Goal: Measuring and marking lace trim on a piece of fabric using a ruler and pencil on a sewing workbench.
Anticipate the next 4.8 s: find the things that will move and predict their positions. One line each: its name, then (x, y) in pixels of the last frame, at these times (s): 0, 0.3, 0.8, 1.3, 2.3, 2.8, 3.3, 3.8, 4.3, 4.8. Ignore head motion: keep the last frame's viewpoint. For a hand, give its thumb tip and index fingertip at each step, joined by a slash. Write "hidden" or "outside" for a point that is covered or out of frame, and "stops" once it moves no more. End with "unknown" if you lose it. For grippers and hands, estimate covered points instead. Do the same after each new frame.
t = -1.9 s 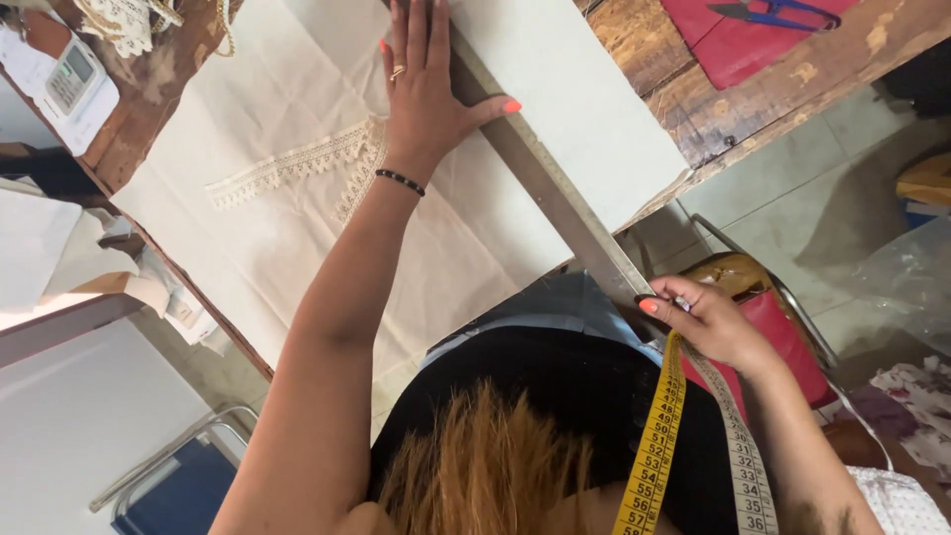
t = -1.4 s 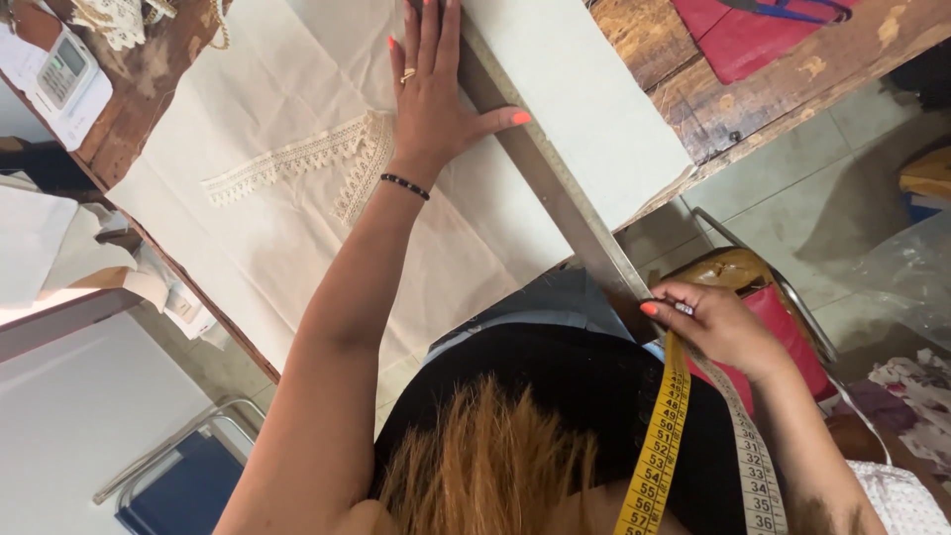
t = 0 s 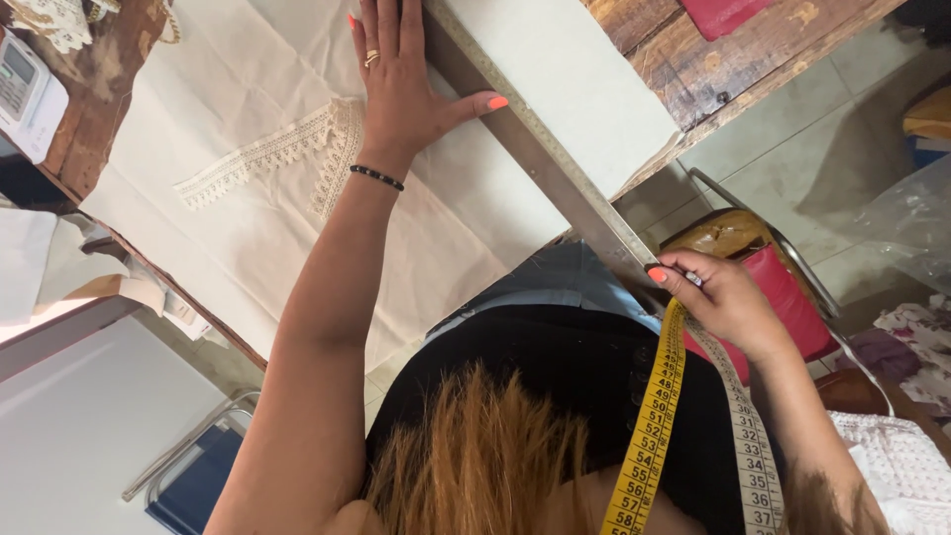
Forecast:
long metal L-square ruler: (516, 131) (515, 129) (511, 130) (511, 128) (510, 131) (506, 128) (505, 131) (504, 129) (503, 135) (423, 56)
lilac pencil: (692, 278) (694, 276) (763, 242) (601, 114) (577, 115) (570, 106) (585, 145) (643, 211) (767, 269) (693, 290)
left hand: (508, 102)/outside (508, 101)/outside (505, 102)/outside (507, 103)/outside (506, 101)/outside (505, 99)/outside (506, 103)/outside (505, 102)/outside (494, 146)/(452, 25) (470, 139)/(491, 97)
right hand: (659, 278)/(651, 266) (662, 275)/(653, 262) (783, 200)/(734, 196) (619, 122)/(604, 109) (590, 129)/(583, 113) (589, 124)/(578, 107) (610, 163)/(594, 151) (681, 231)/(652, 211) (792, 265)/(797, 260) (671, 312)/(678, 278)

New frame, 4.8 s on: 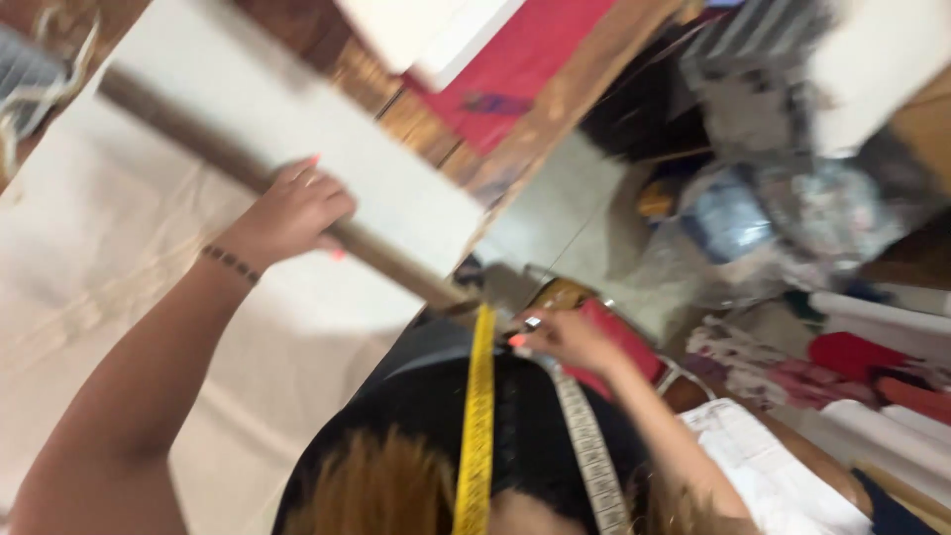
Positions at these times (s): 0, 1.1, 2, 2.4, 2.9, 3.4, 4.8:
long metal L-square ruler: (282, 190) (573, 258) outside outside outside outside outside
lilac pencil: (532, 322) (717, 179) (580, 284) (475, 364) (318, 364) (325, 306) hidden
cream lace trim strip: (104, 302) (104, 302) (104, 302) (104, 302) (104, 302) (104, 302) (126, 434)
left hand: (332, 249)/(344, 213) (477, 310)/(447, 272) outside/(403, 531) outside outside outside outside
right hand: (522, 342)/(520, 319) (655, 189)/(648, 176) (803, 273)/(727, 270) (503, 319)/(470, 323) (370, 300)/(376, 323) (379, 297)/(376, 280) (159, 296)/(167, 291)

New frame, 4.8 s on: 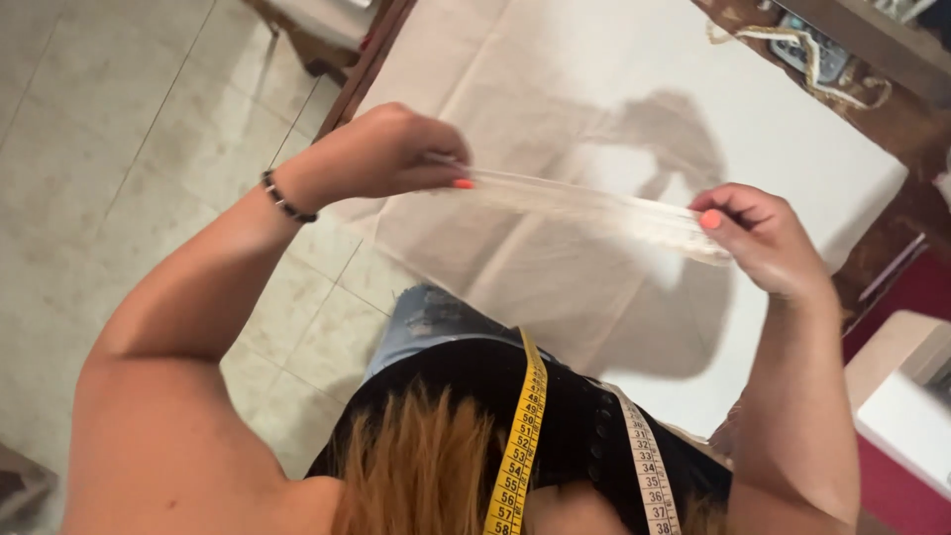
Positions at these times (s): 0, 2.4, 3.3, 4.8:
cream lace trim strip: (580, 205) (441, 84) (447, 83) (452, 52)
left hand: (466, 186)/(457, 175) outside outside (358, 241)/(372, 192)
right hand: (698, 216)/(690, 212) (342, 218)/(335, 248) (354, 230)/(365, 264) (716, 342)/(707, 326)

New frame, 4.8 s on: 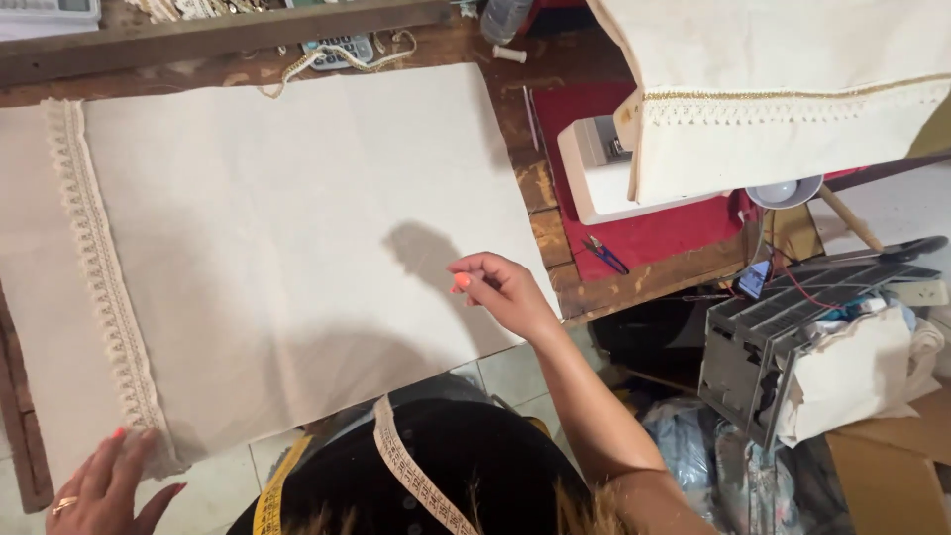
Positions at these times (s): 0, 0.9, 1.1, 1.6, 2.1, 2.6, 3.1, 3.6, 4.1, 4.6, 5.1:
cream lace trim strip: (101, 275) (109, 301) (104, 303) (363, 368) (371, 320) (344, 340) stops
thin gold and white braid trim: (339, 53) (339, 53) (339, 53) (339, 53) (339, 53) (312, 120) (368, 317) (371, 361) (351, 385) (368, 382) (323, 447)
left hand: (183, 478)/(147, 433) (183, 464)/(153, 450) (216, 454)/(174, 396) (230, 439)/(194, 438) (232, 358)/(212, 348) (257, 289)/(217, 256) (353, 323)/(379, 299) (378, 404)/(387, 392) (343, 396)/(337, 369) (328, 378)/(336, 386) (347, 413)/(358, 416)
right hand: (461, 278)/(452, 272) (182, 407)/(203, 379) (180, 436)/(207, 427) (460, 325)/(456, 334) (353, 93)/(364, 74) (313, 120)/(334, 120) (403, 283)/(414, 279) (385, 302)/(391, 285) (375, 386)/(369, 378) (432, 356)/(440, 379) (347, 443)/(312, 371)

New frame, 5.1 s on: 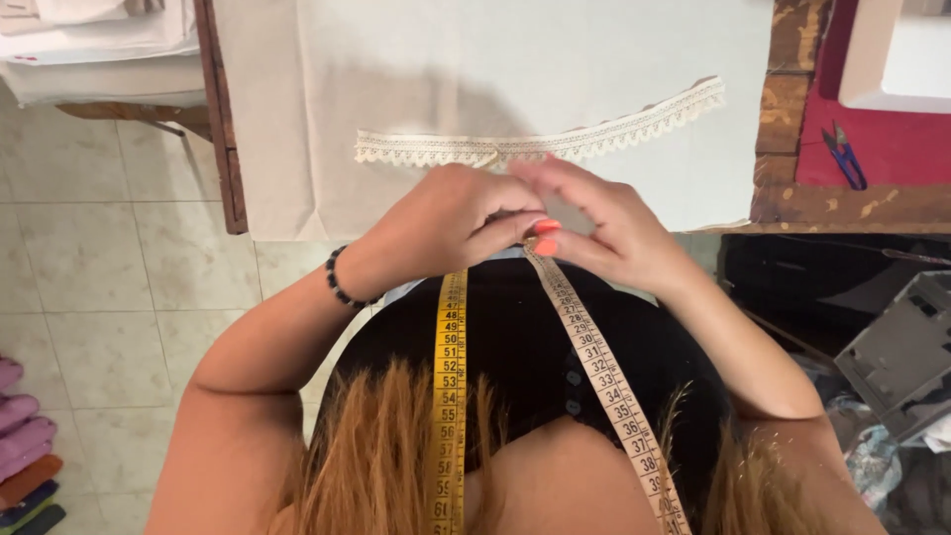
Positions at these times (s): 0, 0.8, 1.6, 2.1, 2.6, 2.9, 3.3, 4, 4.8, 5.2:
cream lace trim strip: (542, 147) (532, 149) (517, 145) (505, 142) (505, 142) (505, 142) (505, 146) (535, 138) (512, 148) (513, 145)
thin gold and white braid trim: (530, 236) (496, 142) (496, 142) (470, 139) (528, 167) (558, 151) (583, 113) (604, 104) (534, 137) (546, 136)
left hand: (538, 218)/(541, 228) (415, 153)/(391, 145) (323, 141)/(318, 142) (363, 154)/(310, 185) (469, 188)/(426, 200) (441, 146)/(411, 164) (462, 148)/(433, 168) (454, 124)/(438, 140) (428, 146)/(418, 150) (422, 146)/(412, 148)
right hand: (535, 248)/(512, 161) (695, 109)/(697, 96) (725, 129)/(743, 129) (657, 133)/(658, 127) (573, 200)/(570, 222) (694, 181)/(688, 181) (694, 138)/(694, 127) (724, 120)/(708, 123) (700, 135)/(698, 127) (700, 141)/(701, 138)

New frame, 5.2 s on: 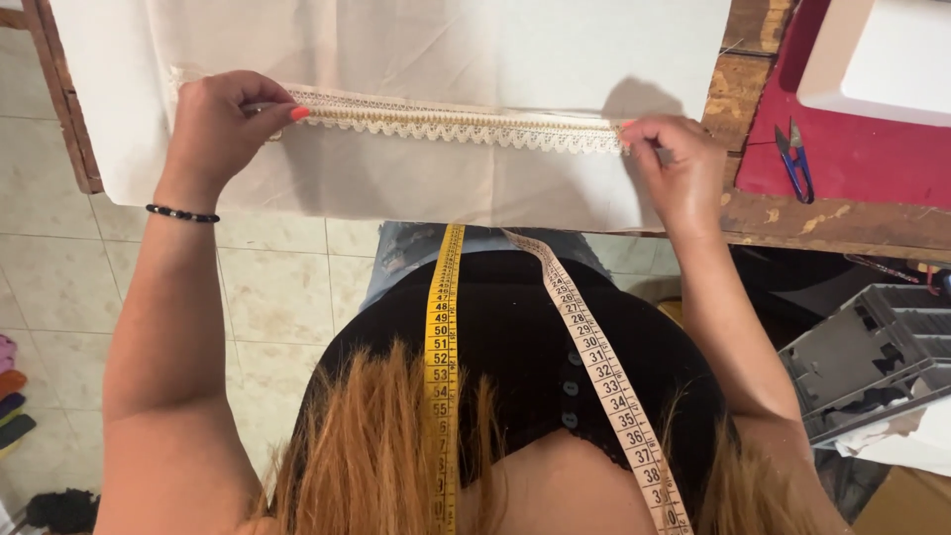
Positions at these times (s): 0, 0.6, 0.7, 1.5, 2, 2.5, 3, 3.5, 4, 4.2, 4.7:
cream lace trim strip: (401, 122) (404, 120) (426, 124) (410, 122) stops
left hand: (301, 110)/(289, 111) (334, 102)/(320, 74) (429, 109)/(430, 92) (601, 130)/(601, 122) (603, 119)/(601, 118) (610, 123)/(618, 128) (629, 139)/(632, 132) (635, 140)/(628, 136) (610, 131)/(616, 143) (611, 131)/(613, 143) (611, 148)/(613, 139)
right hand: (627, 137)/(625, 134) (651, 143)/(625, 140) (659, 131)/(645, 122) (633, 132)/(647, 137) (634, 136)/(655, 121) (648, 140)/(659, 124) (644, 145)/(646, 143) stops

